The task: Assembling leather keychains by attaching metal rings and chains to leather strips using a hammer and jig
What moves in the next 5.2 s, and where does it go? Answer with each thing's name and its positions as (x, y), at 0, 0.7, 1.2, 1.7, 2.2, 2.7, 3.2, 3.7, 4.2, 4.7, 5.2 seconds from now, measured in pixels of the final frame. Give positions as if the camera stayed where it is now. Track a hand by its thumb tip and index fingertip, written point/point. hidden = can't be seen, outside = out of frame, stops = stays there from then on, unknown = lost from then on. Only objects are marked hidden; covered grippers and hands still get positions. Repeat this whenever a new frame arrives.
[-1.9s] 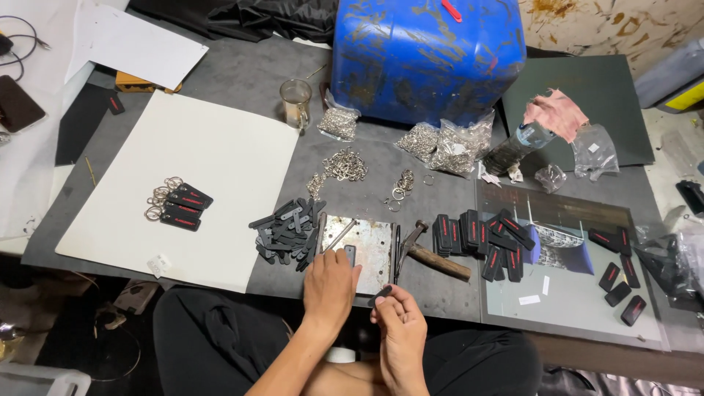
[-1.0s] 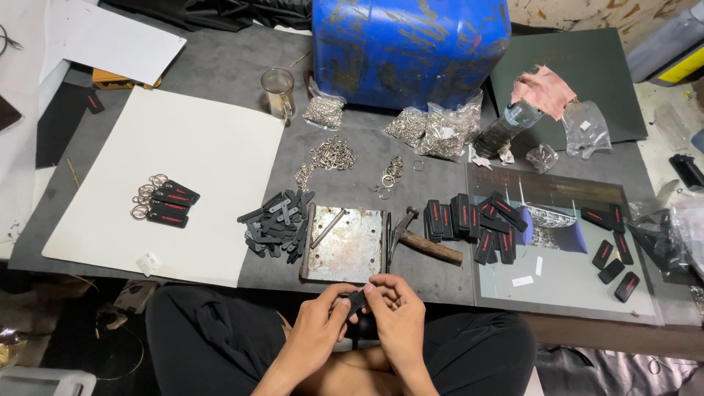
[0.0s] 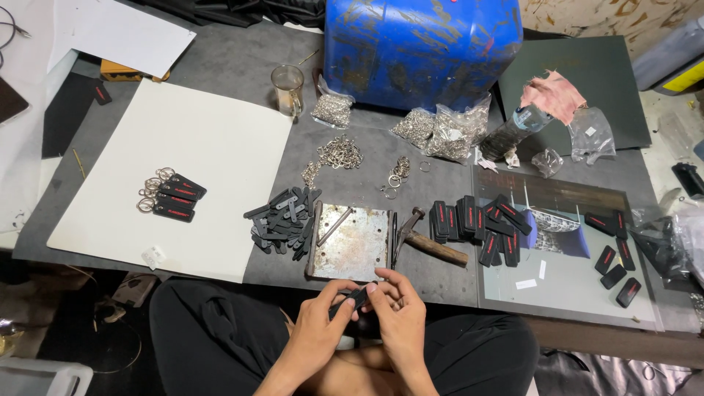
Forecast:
black leather tag with red lettering: (354, 300) (351, 297) (341, 302) (337, 296) (325, 275) (323, 264) (326, 265) (329, 257) (334, 265) (336, 272) (341, 269)
narrow black leather strip: (363, 291) (361, 289) (363, 286) (358, 282) (342, 260) (339, 248) (343, 248) (345, 241) (351, 249) (356, 255) (358, 259)
left hand: (352, 301)/(359, 290) (350, 300)/(357, 287) (348, 298)/(354, 287) (344, 293)/(350, 284) (328, 272)/(335, 266) (326, 262)/(331, 257) (330, 261)/(333, 258) (332, 254)/(337, 249) (336, 262)/(340, 257) (342, 269)/(344, 263) (341, 272)/(345, 266)
right hand: (370, 287)/(375, 274) (367, 287)/(369, 280) (376, 282)/(371, 275) (369, 276)/(365, 276) (391, 215)/(387, 215) (388, 191)/(393, 203) (385, 191)/(385, 188) (379, 195)/(379, 196) (356, 268)/(356, 267) (349, 272)/(348, 271) (349, 273)/(363, 268)

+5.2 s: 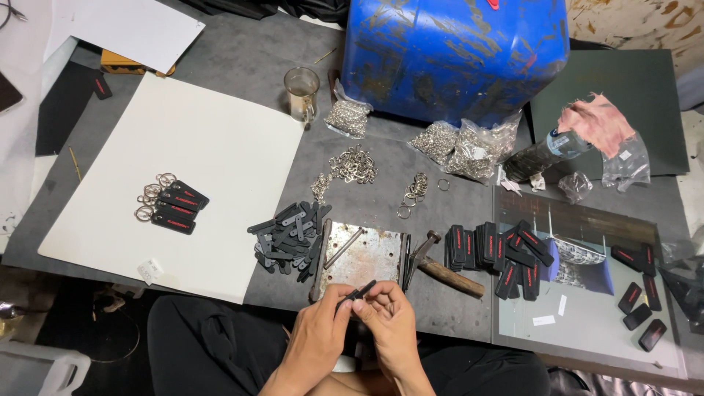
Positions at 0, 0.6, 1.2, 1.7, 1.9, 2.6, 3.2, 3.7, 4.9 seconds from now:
black leather tag with red lettering: (348, 298) (351, 299) (355, 310) (351, 315) (360, 308) (362, 294) (333, 281) (330, 277) (373, 309)
narrow black leather strip: (366, 288) (367, 291) (363, 303) (362, 290) (369, 280) (349, 282) (318, 271) (321, 272) (350, 285)
left hand: (348, 303)/(351, 294) (347, 306)/(353, 298) (349, 302)/(352, 303) (347, 299)/(349, 294) (356, 290)/(358, 284) (320, 282)/(324, 276) (316, 282)/(310, 267) (316, 274)/(315, 275) (332, 285)/(331, 270)
right hand: (356, 302)/(370, 297) (357, 301)/(377, 301) (357, 308)/(358, 306) (357, 301)/(361, 304) (369, 292)/(369, 293) (360, 288)/(363, 288) (330, 280)/(346, 278) (332, 276)/(347, 282) (360, 295)/(361, 293)

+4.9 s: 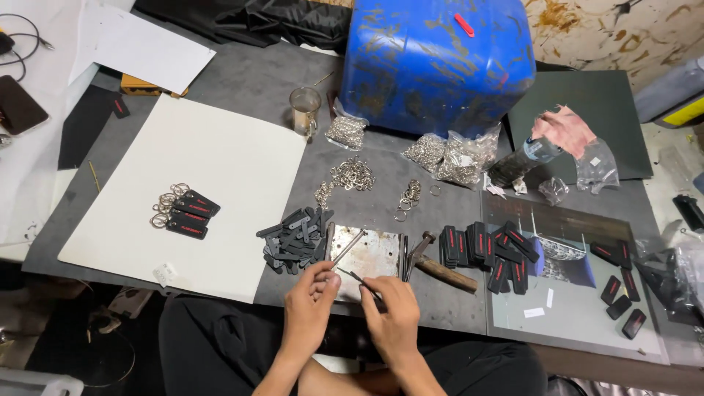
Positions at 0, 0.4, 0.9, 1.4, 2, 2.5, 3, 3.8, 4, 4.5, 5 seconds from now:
black leather tag with red lettering: (376, 298) (371, 297) (359, 331) (356, 325) (336, 303) (337, 285) (343, 295) (346, 286) (351, 292) (354, 299) (336, 275)
narrow black leather strip: (354, 277) (351, 279) (365, 297) (370, 305) (351, 284) (348, 268) (358, 278) (361, 270) (366, 278) (367, 283) (351, 260)
small square metal loop: (399, 216) (399, 216) (399, 216) (399, 216) (399, 216) (400, 214) (400, 215) (386, 232) (370, 268) (362, 288) (344, 265)
left hand: (337, 280)/(336, 267) (355, 301)/(354, 291) (357, 312)/(367, 318) (357, 322)/(369, 327) (339, 298)/(343, 309) (339, 283)/(346, 288) (346, 292)/(354, 301) (349, 284)/(356, 292) (355, 287)/(362, 299) (353, 298)/(362, 307) (335, 274)/(343, 282)
right hand: (363, 287)/(365, 284) (364, 303)/(369, 298) (374, 315)/(366, 308) (376, 316)/(371, 315) (417, 227)/(412, 225) (402, 220)/(405, 216) (401, 217)/(405, 207) (394, 235)/(387, 226) (376, 263)/(367, 257) (364, 288)/(354, 289) (347, 265)/(336, 263)

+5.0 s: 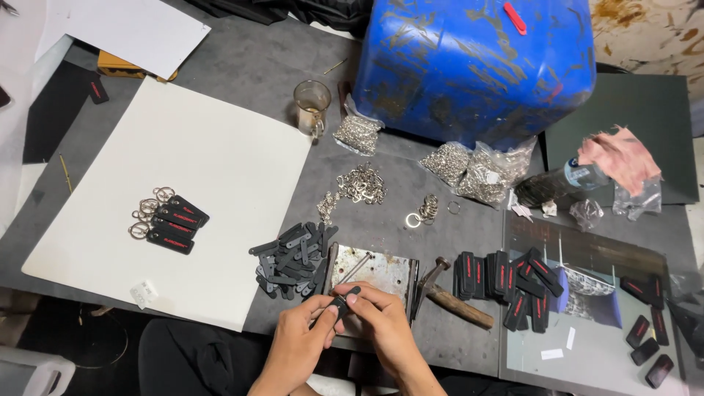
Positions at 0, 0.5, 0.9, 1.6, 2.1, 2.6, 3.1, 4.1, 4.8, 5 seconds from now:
black leather tag with red lettering: (336, 309) (326, 283) (326, 286) (346, 333) (362, 365) (367, 371) (363, 373) (351, 395) (76, 270) (223, 295)
narrow black leather strip: (353, 293) (341, 267) (341, 270) (364, 318) (378, 346) (385, 354) (380, 359) (360, 389) (77, 254) (234, 286)
small square metal loop: (345, 299) (335, 273) (335, 276) (355, 328) (371, 358) (376, 366) (370, 366) hidden hidden hidden
silver swivel clasp: hidden hidden (376, 201) (380, 311) (385, 337) (389, 347) (385, 361) (375, 386) (77, 237) (245, 273)
left hand: (335, 309)/(343, 317) (327, 282)/(334, 291) (327, 284)/(333, 295) (346, 334)/(353, 344) (360, 365)/(368, 376) (364, 370)/(366, 391) (361, 375)/(370, 387) (353, 394)/outside (66, 270)/(93, 277) (222, 295)/(237, 306)
right hand: (348, 299)/(336, 295) (381, 207)/(385, 188) (377, 203)/(382, 203) (383, 313)/(381, 305) (390, 348)/(389, 334) (391, 357)/(395, 335) (388, 361)/(376, 357) (359, 388)/(361, 374) (334, 366)/(333, 336) (340, 361)/(336, 334)

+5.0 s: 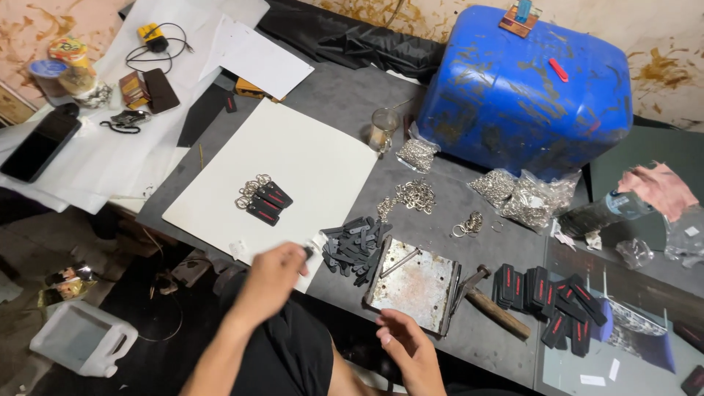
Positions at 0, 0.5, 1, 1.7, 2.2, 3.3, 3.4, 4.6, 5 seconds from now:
black leather tag with red lettering: (299, 255) (392, 358) (397, 352) (398, 359) (398, 356) (397, 305) stops
narrow black leather strip: (308, 250) (355, 299) (405, 352) (409, 357) (409, 354) (405, 305) stops
silver swivel clasp: (318, 241) (411, 351) (412, 352) (423, 360) (426, 355) (419, 311) stops
left hand: (299, 254)/(307, 267) (390, 346)/(388, 366) (396, 342)/(394, 360) (395, 351)/(393, 373) (401, 355)/(402, 370) (399, 307)/(390, 296) (396, 306)/(390, 300) stops
right hand: (383, 333)/(380, 314) (392, 350)/(391, 346) (412, 349)/(406, 336) (405, 359)/(403, 349) (411, 357)/(406, 347) (415, 309)/(409, 304) (416, 308)/(410, 306) (417, 307)/(416, 309) (418, 303)/(415, 307)

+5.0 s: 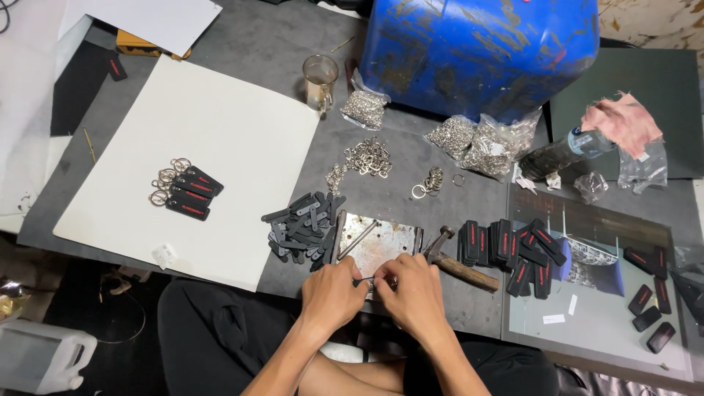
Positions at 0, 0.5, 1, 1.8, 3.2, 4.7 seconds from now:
right hand: (380, 278)/(378, 282) (352, 196)/(339, 189) (338, 190)/(340, 188) (377, 285)/(378, 283) (373, 284)/(376, 287) (381, 281)/(385, 278)

